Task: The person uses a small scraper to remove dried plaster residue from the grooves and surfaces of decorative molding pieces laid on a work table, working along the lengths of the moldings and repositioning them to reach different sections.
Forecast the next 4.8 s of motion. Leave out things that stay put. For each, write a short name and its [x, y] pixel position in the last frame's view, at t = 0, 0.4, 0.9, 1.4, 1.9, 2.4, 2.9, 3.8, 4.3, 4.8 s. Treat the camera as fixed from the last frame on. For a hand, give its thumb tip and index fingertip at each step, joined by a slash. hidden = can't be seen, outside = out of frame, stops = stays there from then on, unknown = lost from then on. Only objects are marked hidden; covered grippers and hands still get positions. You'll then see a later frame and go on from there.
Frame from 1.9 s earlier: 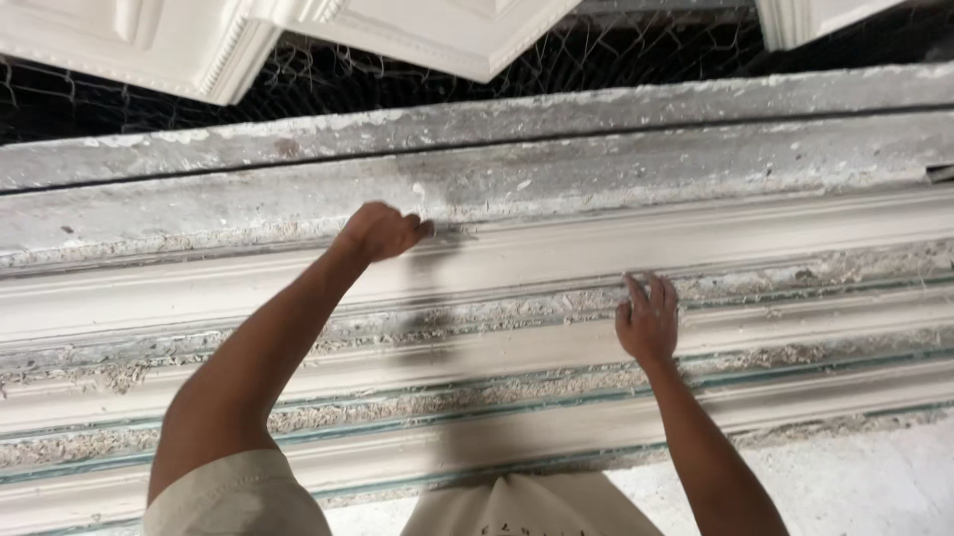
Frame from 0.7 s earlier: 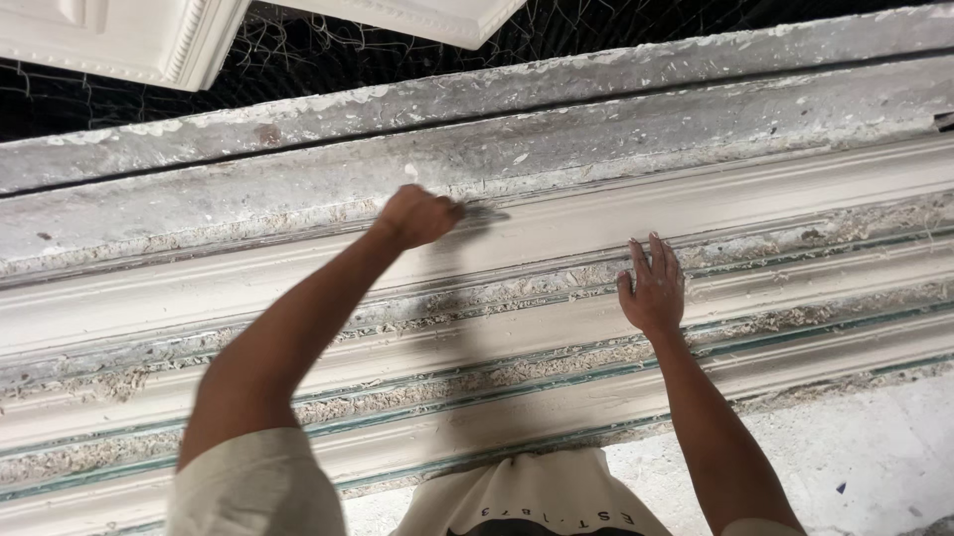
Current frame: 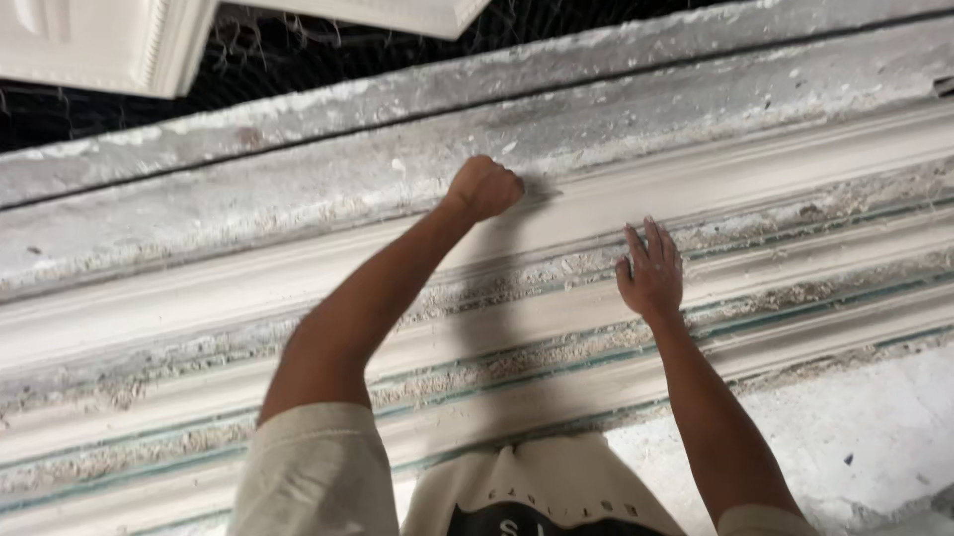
small metal scraper: [531, 191] [357, 206] [365, 207] [496, 182] [486, 182] [436, 213] [472, 200] [544, 170] [525, 175] [544, 189]
left hand: [513, 188]/[505, 195] [349, 213]/[342, 199] [358, 216]/[351, 210] [491, 192]/[463, 201] [476, 187]/[455, 185] [423, 222]/[449, 203] [454, 206]/[476, 187] [537, 175]/[521, 174] [531, 182]/[510, 177] [519, 196]/[535, 182]
right hand: [624, 258]/[630, 225] [619, 260]/[626, 228] [620, 258]/[626, 225] [622, 259]/[628, 227] [622, 259]/[626, 226] [622, 260]/[625, 228] [615, 261]/[622, 227] [733, 216]/[756, 181] [716, 228]/[751, 189] [715, 231]/[748, 194]

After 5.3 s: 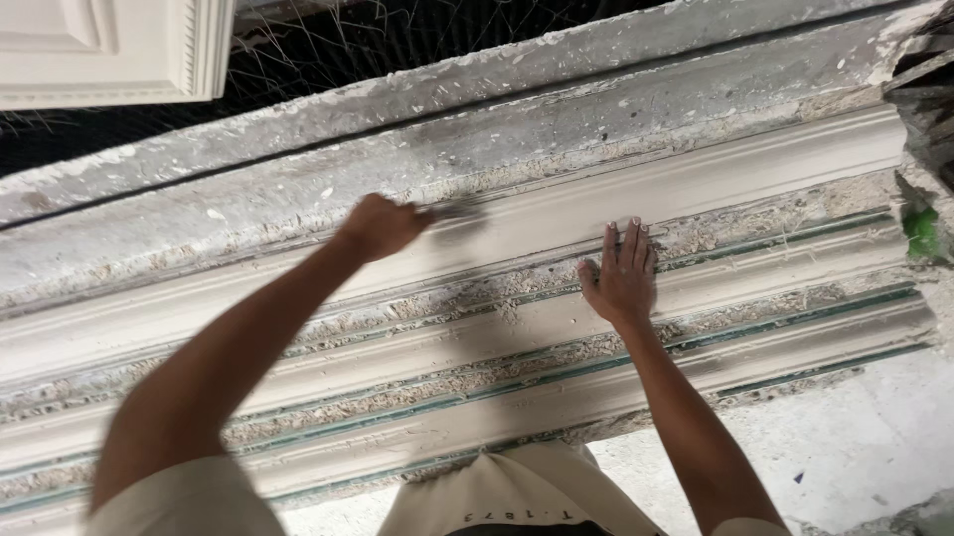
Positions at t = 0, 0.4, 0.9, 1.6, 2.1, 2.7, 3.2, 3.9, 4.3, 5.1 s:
small metal scraper: [443, 213] [546, 184] [438, 198] [509, 182] [448, 196] [420, 213] [465, 209] [483, 210] [575, 180] [485, 186]
left hand: [418, 225]/[428, 207] [528, 188]/[516, 193] [436, 205]/[425, 196] [489, 193]/[477, 188] [446, 205]/[425, 204] [393, 224]/[412, 210] [429, 225]/[450, 209] [458, 217]/[466, 206] [548, 194]/[543, 198] [480, 195]/[474, 181]
right hand: [582, 262]/[615, 223] [578, 262]/[610, 221] [577, 261]/[613, 220] [578, 261]/[614, 220] [574, 262]/[613, 219] [584, 271]/[608, 230] [590, 272]/[608, 231] [590, 272]/[609, 233] [599, 271]/[611, 235] [650, 261]/[656, 228]

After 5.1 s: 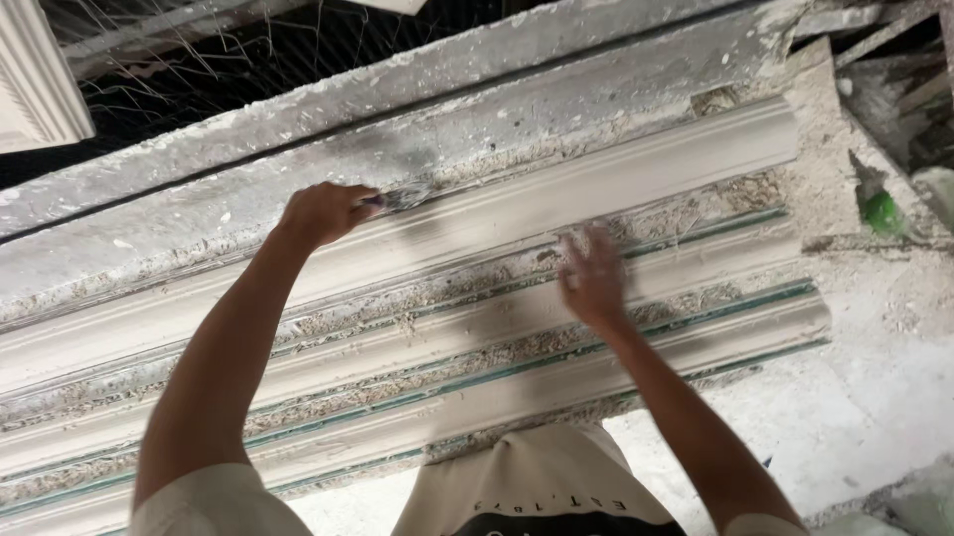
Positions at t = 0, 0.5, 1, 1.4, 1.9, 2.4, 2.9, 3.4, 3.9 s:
small metal scraper: [392, 198] [397, 199] [441, 185] [491, 171] [485, 176] [519, 165] stops
left hand: [385, 208]/[383, 193] [388, 203]/[379, 187] [430, 190]/[420, 180] [480, 179]/[467, 172] [484, 185]/[472, 176] [511, 172]/[503, 168] [511, 171]/[502, 164] [519, 166]/[507, 163] [516, 174]/[505, 169]
right hand: [563, 264]/[566, 231] [634, 235]/[649, 202] stops

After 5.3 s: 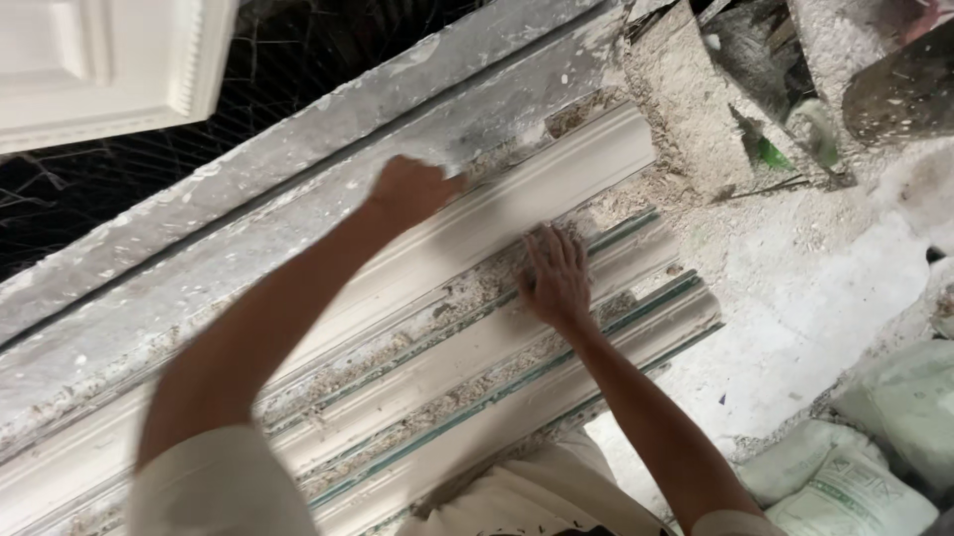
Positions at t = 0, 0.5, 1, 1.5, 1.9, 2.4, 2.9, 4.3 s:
small metal scraper: [471, 179] [529, 146] [560, 125] [589, 112] [596, 110] [410, 382] outside outside
left hand: [442, 194]/[462, 181] [513, 148]/[522, 144] [536, 132]/[548, 131] [555, 117]/[562, 112] [573, 119]/[579, 113] [433, 403]/[412, 401] outside outside
right hand: [521, 267]/[529, 230] [571, 240]/[579, 206] [577, 236]/[586, 199] [579, 233]/[585, 199] [583, 227]/[588, 193] [543, 249]/[540, 240] [306, 529]/[311, 515] outside

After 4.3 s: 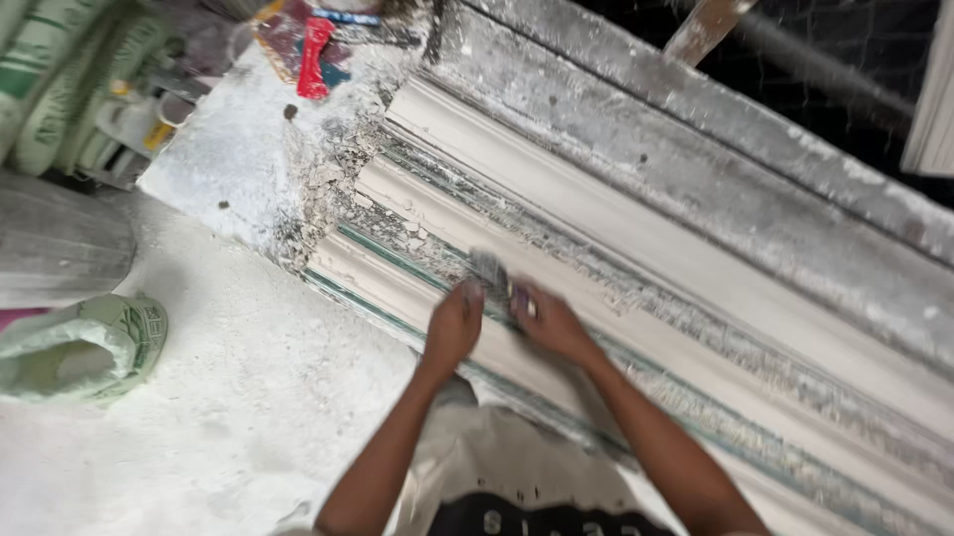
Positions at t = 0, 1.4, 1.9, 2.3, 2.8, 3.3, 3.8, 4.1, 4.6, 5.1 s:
small metal scraper: [486, 274] [444, 192] [424, 184] [443, 186] [434, 194] [375, 127] [390, 141] [442, 176] [465, 189] [491, 202]
left hand: [480, 288]/[478, 289] [428, 189]/[426, 182] [407, 179]/[405, 170] [422, 181]/[422, 167] [450, 220]/[456, 227] [342, 128]/[344, 122] [353, 129]/[380, 137] [416, 160]/[424, 168] [443, 169]/[441, 171] [476, 189]/[473, 191]
right hand: [513, 299]/[512, 270] [441, 198]/[439, 177] [422, 188]/[420, 171] [444, 198]/[444, 175] [447, 237]/[448, 204] [552, 271]/[566, 254] [549, 273]/[568, 256] [553, 277]/[572, 259] stops

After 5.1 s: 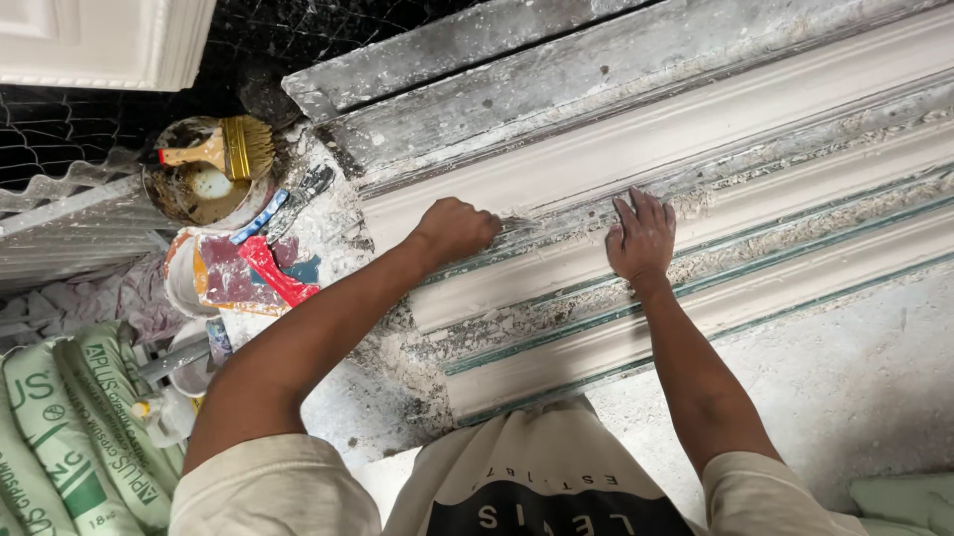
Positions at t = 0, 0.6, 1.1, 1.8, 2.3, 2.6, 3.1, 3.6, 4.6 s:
small metal scraper: [508, 223] [535, 216] [485, 215] [531, 197] [448, 247] [562, 208] [567, 205] [584, 202] [582, 187]
left hand: [488, 226]/[486, 229] [506, 227]/[502, 230] [477, 222]/[461, 227] [521, 208]/[512, 200] [408, 266]/[434, 245] [522, 223]/[546, 206] [532, 215]/[535, 206] [567, 220]/[557, 212] [565, 202]/[556, 195]
right hand: [615, 224]/[617, 197] [613, 227]/[615, 200] [611, 224]/[612, 197] [606, 227]/[608, 200] [722, 181]/[726, 155] [731, 185]/[738, 159] [733, 172]/[747, 144] [730, 179]/[741, 148] [730, 180]/[740, 150]

